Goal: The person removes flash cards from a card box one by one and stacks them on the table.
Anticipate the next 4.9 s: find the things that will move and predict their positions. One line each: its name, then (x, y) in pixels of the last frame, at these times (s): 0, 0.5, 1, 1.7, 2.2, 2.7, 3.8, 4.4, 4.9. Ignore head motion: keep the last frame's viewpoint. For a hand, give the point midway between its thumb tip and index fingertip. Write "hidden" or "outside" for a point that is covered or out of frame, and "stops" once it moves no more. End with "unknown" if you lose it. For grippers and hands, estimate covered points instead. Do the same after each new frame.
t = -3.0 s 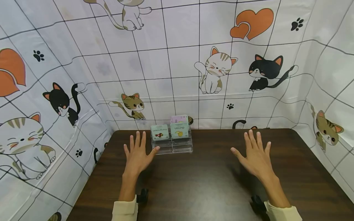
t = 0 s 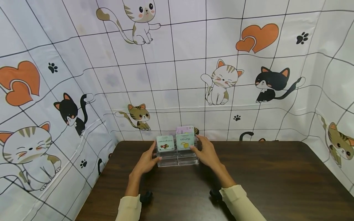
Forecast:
green durian flash card: (185, 142) (185, 142) (185, 142) (185, 142) (185, 142) (188, 138) (194, 139) (199, 141) (203, 145)
right hand: (195, 141) (194, 139) (193, 137) (194, 137) (196, 135) (198, 134) (203, 134) (209, 135) (212, 139)

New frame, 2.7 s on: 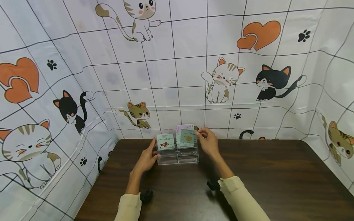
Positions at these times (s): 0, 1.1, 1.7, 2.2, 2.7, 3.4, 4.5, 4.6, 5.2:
green durian flash card: (189, 137) (194, 138) (200, 140) (203, 144) (207, 147) (212, 154) (217, 159) (217, 160) (217, 163)
right hand: (198, 133) (203, 133) (209, 134) (213, 138) (215, 141) (219, 147) (223, 152) stops

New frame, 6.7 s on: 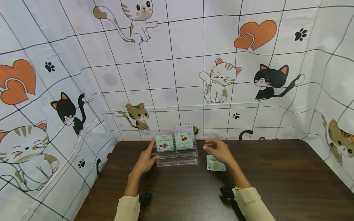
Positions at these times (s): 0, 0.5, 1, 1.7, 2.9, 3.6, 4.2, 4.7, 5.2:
green hawthorn flash card: (184, 141) (184, 141) (184, 141) (184, 141) (188, 138) (192, 137) (197, 139) (200, 143) (204, 147)
right hand: (206, 145) (199, 140) (195, 136) (192, 136) (195, 134) (200, 133) (205, 134) (208, 138) (212, 142)

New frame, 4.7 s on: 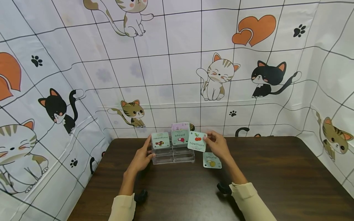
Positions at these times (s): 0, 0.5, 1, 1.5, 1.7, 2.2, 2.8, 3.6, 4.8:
green hawthorn flash card: (197, 141) (201, 145) (207, 152) (213, 156) (214, 157) (214, 158) (213, 159) (212, 162) (212, 162)
right hand: (205, 136) (209, 140) (214, 146) (219, 150) (220, 151) (220, 152) (220, 153) (220, 152) (214, 146)

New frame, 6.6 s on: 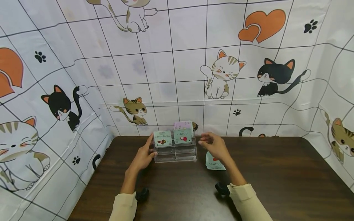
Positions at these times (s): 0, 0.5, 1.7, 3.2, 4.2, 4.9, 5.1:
green pitaya flash card: (183, 136) (183, 136) (183, 136) (185, 135) (198, 143) (208, 151) (212, 155)
right hand: (202, 139) (200, 136) (192, 131) (193, 130) (206, 135) (216, 143) (220, 147)

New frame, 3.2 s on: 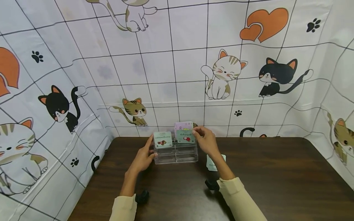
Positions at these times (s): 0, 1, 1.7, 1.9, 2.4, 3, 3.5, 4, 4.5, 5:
green pitaya flash card: (186, 136) (198, 144) (209, 152) (213, 156) (219, 160) (218, 162) stops
right hand: (194, 131) (207, 136) (217, 144) (221, 148) (227, 153) (227, 155) (227, 154) (225, 152) (221, 149) (213, 145)

